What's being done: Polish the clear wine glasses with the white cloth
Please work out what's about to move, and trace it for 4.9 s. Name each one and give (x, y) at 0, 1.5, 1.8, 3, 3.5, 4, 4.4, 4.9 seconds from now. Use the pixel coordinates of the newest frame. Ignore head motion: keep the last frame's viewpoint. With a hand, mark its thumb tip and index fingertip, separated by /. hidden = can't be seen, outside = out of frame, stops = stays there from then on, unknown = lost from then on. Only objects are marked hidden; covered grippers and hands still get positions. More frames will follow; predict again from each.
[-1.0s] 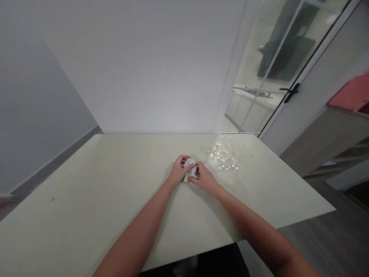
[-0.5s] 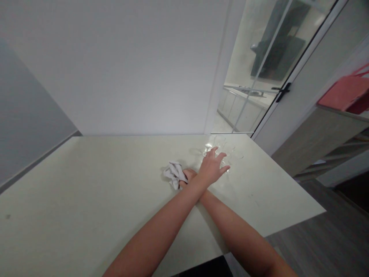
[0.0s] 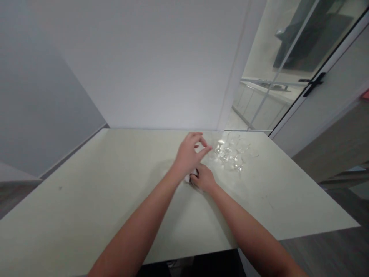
white cloth: (190, 175) (186, 168) (186, 168) (184, 165) (186, 169) (186, 168) (185, 168) (182, 163)
clear wine glass: (200, 152) (144, 153) stops
clear wine glass: (238, 161) (251, 163) (185, 156) (123, 157) stops
clear wine glass: hidden hidden hidden (229, 149) (180, 143) (144, 141) (142, 141) (145, 142)
left hand: (210, 148)/(206, 148) (249, 171)/(253, 169) (190, 164)/(189, 163) (230, 148)/(231, 144) (183, 137)/(183, 137) (151, 134)/(149, 132) (150, 134)/(147, 127) (221, 143)/(221, 135)

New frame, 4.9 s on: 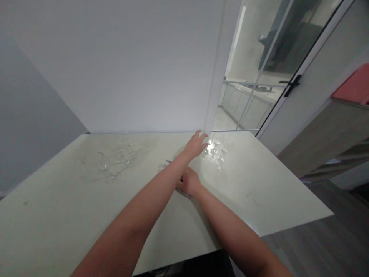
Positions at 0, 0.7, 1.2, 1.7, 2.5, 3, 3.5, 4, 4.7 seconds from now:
white cloth: (167, 166) (169, 174) (168, 173) (167, 172) (170, 174) (170, 174) (164, 169) (175, 177) (170, 173)
clear wine glass: (205, 147) (129, 161) (131, 165) (131, 165) (131, 165) (131, 165) (131, 165) hidden hidden
clear wine glass: hidden (217, 154) (217, 154) (219, 151) (138, 151) (137, 151) (138, 150) hidden hidden
clear wine glass: hidden hidden hidden hidden (215, 146) (215, 146) (215, 146) (176, 157) (111, 179)
left hand: (206, 144)/(206, 136) (132, 156)/(128, 158) (205, 162)/(207, 150) (226, 151)/(226, 148) (142, 144)/(141, 145) (146, 143)/(141, 137) (219, 144)/(218, 136) (182, 155)/(179, 155) (116, 172)/(113, 176)

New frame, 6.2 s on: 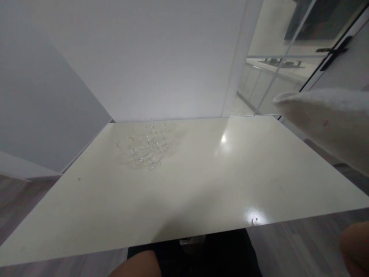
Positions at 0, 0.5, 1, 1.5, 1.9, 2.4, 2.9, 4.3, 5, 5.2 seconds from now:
white cloth: hidden hidden hidden (201, 145) (190, 170) (193, 176) (190, 174) (212, 160) (190, 165) (190, 166)
clear wine glass: (149, 157) (149, 157) (149, 157) (149, 157) (149, 157) (149, 157) (149, 157) (184, 155) (186, 161) (188, 157)

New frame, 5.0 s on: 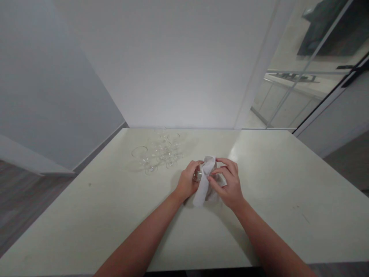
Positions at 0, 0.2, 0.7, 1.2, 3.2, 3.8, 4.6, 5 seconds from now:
white cloth: (205, 180) (204, 180) (206, 179) (214, 178) (216, 170) (219, 176) (216, 168) (221, 173)
clear wine glass: (199, 173) (201, 170) (203, 174) (195, 168) (204, 169) (209, 176) (213, 175) (225, 171)
left hand: (205, 177)/(205, 163) (204, 176)/(205, 163) (206, 181)/(206, 167) (205, 174)/(197, 163) (208, 175)/(203, 168) (209, 178)/(210, 168) (211, 192)/(209, 159) (213, 179)/(215, 183)
right hand: (211, 178)/(210, 175) (204, 184)/(204, 176) (201, 185)/(202, 177) (231, 165)/(214, 159) (209, 176)/(204, 164) (224, 163)/(220, 166) (208, 179)/(211, 168) (239, 159)/(225, 162)

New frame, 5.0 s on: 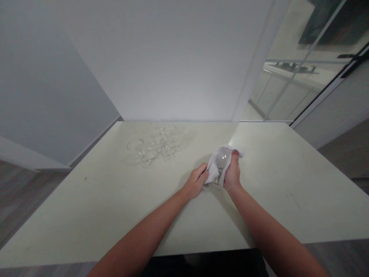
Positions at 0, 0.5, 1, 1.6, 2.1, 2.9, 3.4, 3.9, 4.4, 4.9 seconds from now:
clear wine glass: (222, 163) (214, 161) (216, 165) (214, 165) (218, 166) (208, 161) (212, 162) (208, 162) (211, 162) (210, 164)
left hand: (209, 171)/(212, 175) (214, 177)/(210, 172) (212, 176)/(212, 173) (211, 174)/(211, 177) (213, 180)/(213, 175) (210, 175)/(205, 154) (204, 173)/(208, 154) (206, 174)/(203, 151) (211, 178)/(206, 152) (213, 177)/(205, 152)
right hand: (236, 151)/(222, 154) (211, 162)/(219, 154) (214, 161)/(216, 158) (218, 161)/(219, 159) (223, 159)/(222, 155) (207, 169)/(207, 159) (203, 172)/(208, 159) (207, 170)/(203, 168) (204, 171)/(206, 161) (205, 172)/(204, 164)

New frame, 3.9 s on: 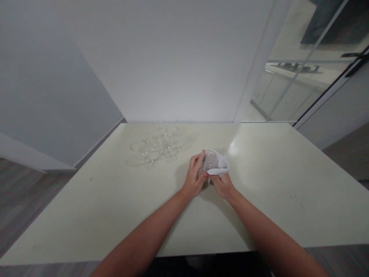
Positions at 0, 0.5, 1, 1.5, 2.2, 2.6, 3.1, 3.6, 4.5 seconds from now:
white cloth: (218, 164) (219, 164) (217, 166) (217, 167) (217, 167) (216, 167) (216, 166) (212, 170) (222, 166)
left hand: (208, 176)/(204, 152) (213, 179)/(207, 154) (215, 179)/(207, 154) (216, 179)/(209, 154) (215, 179)/(210, 155) (216, 180)/(210, 155) (214, 178)/(208, 154) (215, 184)/(205, 154) (212, 180)/(200, 155)
right hand: (209, 172)/(205, 170) (205, 173)/(208, 163) (207, 174)/(206, 165) (206, 174)/(207, 167) (205, 174)/(207, 165) (205, 174)/(207, 165) (205, 174)/(204, 166) (201, 180)/(205, 160) (222, 178)/(224, 156)

